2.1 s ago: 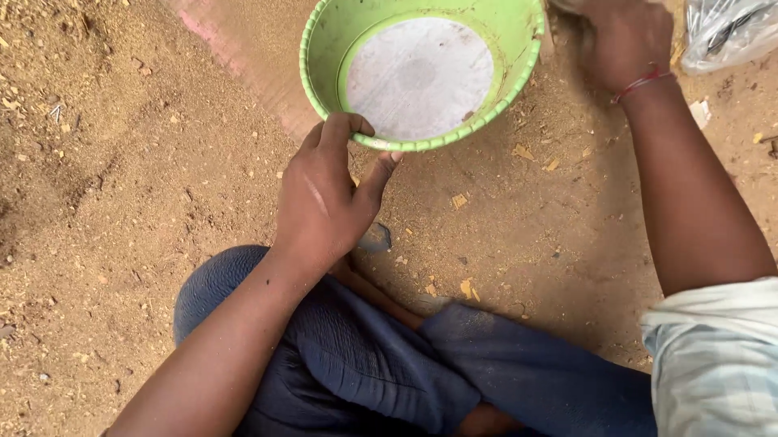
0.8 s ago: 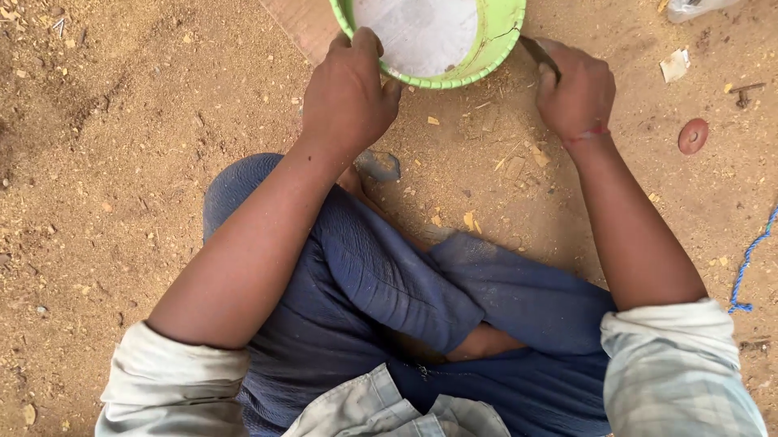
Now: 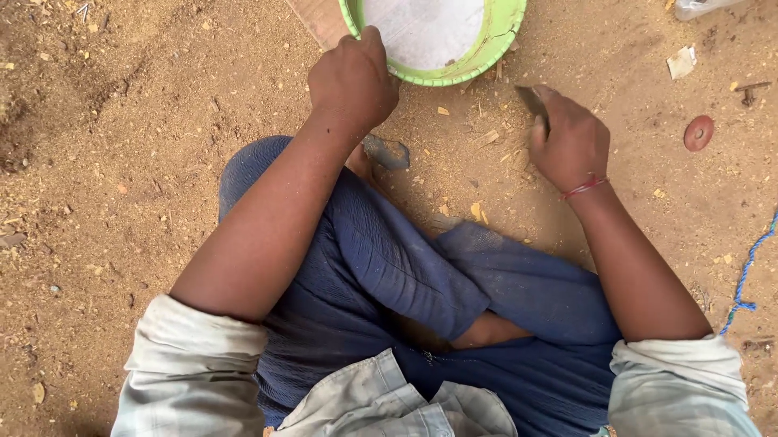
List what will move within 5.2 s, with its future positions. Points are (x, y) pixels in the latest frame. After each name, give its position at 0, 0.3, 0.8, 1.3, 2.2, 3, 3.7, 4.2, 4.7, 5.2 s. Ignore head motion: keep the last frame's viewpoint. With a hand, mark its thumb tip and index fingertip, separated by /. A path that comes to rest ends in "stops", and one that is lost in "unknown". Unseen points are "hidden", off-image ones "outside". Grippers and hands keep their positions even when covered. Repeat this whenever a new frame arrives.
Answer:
green plastic sieve: (429, 17) (429, 19) (428, 22) (431, 23) (434, 27) (431, 40) (433, 19) (455, 3) stops
flat metal scraper: (531, 101) (492, 128) (499, 123) (495, 128) (455, 161) (533, 162) (541, 194) (578, 167) (590, 154) (596, 114)
left hand: (393, 80)/(365, 47) (392, 84)/(363, 52) (386, 80)/(361, 51) (389, 79)/(361, 48) (394, 81)/(369, 48) (403, 69)/(384, 37) (406, 89)/(384, 14) (482, 128)/(480, 82) (517, 132)/(524, 79) (540, 172)/(537, 101)
right hand: (543, 120)/(535, 89) (505, 144)/(496, 107) (505, 135)/(506, 108) (505, 144)/(505, 123) (470, 174)/(462, 144) (562, 168)/(544, 158) (554, 193)/(532, 182) (600, 176)/(580, 166) (615, 170)/(591, 156) (609, 137)/(599, 105)

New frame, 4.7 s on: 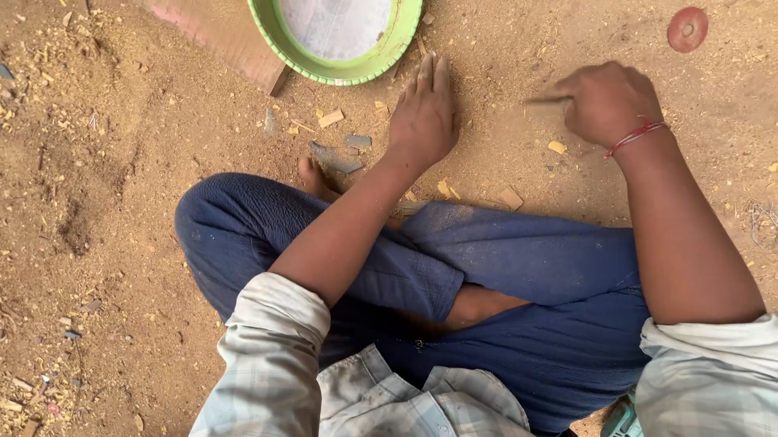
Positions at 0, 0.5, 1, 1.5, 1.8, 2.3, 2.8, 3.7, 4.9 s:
green plastic sieve: (337, 18) (337, 18) (300, 12) (267, 13) (267, 13) (267, 13) (267, 13) outside (558, 50)
flat metal scraper: (547, 100) (544, 55) (576, 81) (519, 56) (474, 86) (525, 120) (518, 116) (506, 99) (591, 49)
left hand: (454, 106)/(439, 53) (489, 137)/(460, 69) (435, 90)/(380, 35) (428, 100)/(419, 37) (450, 133)/(441, 53) (472, 150)/(477, 67) (502, 156)/(489, 65) (349, 50)/(343, 42) (496, 113)/(500, 94)
right hand: (579, 107)/(550, 100) (566, 74)/(543, 44) (567, 123)/(581, 87) (527, 81)/(522, 50) (503, 100)/(494, 84) (528, 131)/(533, 123) (513, 132)/(526, 111) (527, 114)/(535, 92) (600, 48)/(598, 48)

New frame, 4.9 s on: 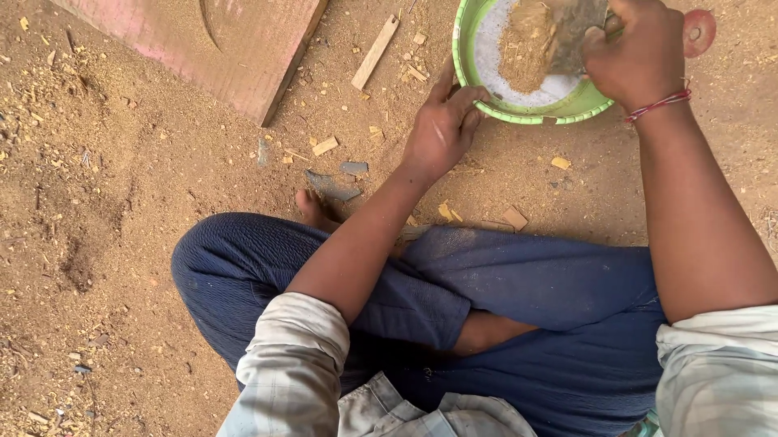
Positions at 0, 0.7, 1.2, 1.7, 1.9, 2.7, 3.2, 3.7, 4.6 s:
green plastic sieve: (537, 46) (453, 11) (434, 7) stops
flat metal scraper: (576, 36) (640, 35) (508, 65) (624, 33) (714, 44) (483, 170) (426, 160) (420, 114) (459, 111)
left hand: (483, 113)/(485, 92) (430, 55)/(423, 39) (413, 49)/(370, 4) (403, 52)/(358, 9) (405, 56)/(362, 10) (418, 38)/(388, 17) (393, 11)/(390, 26) (387, 3)/(383, 23) (431, 68)/(424, 52)
right hand: (585, 35)/(583, 34) (659, 52)/(664, 39) (528, 110)/(520, 88) (640, 58)/(643, 53) (705, 87)/(726, 89) (499, 169)/(496, 155) (435, 170)/(440, 157) (419, 128)/(422, 119) (461, 123)/(470, 105)

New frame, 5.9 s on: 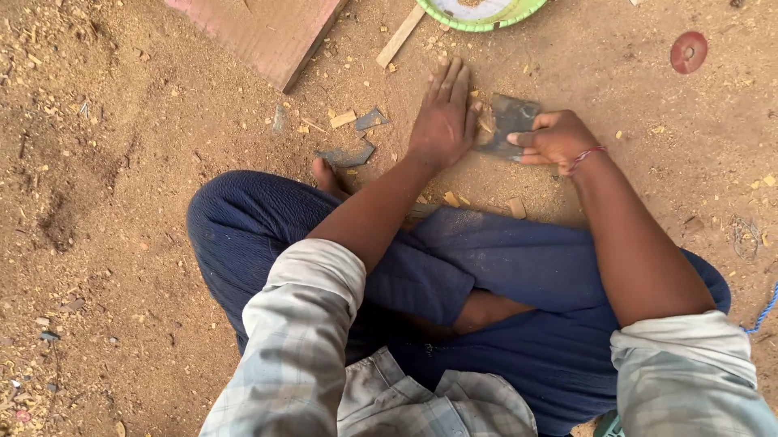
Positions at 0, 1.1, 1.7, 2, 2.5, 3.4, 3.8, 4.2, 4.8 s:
green plastic sieve: (480, 6) (480, 6) outside outside stops
flat metal scraper: (508, 126) (502, 96) outside outside (605, 54) (494, 77) (520, 80) (488, 117) (420, 142)
flat wooden stick: (401, 35) (401, 35) (401, 35) (401, 35) (401, 35) (348, 54) (363, 59) stops
left hand: (479, 101)/(465, 64) (420, 29)/(400, 23) (437, 25)/(409, 18) (436, 27)/(401, 18) (399, 39)/(385, 13) (391, 50)/(391, 42) (387, 159)/(391, 140) (360, 164)/(363, 136) (297, 125)/(294, 118)
right hand: (512, 141)/(519, 138) (521, 112)/(521, 108) outside outside (608, 74)/(620, 64) (511, 103)/(514, 81) (533, 98)/(537, 78) (504, 121)/(504, 109) (417, 161)/(426, 136)

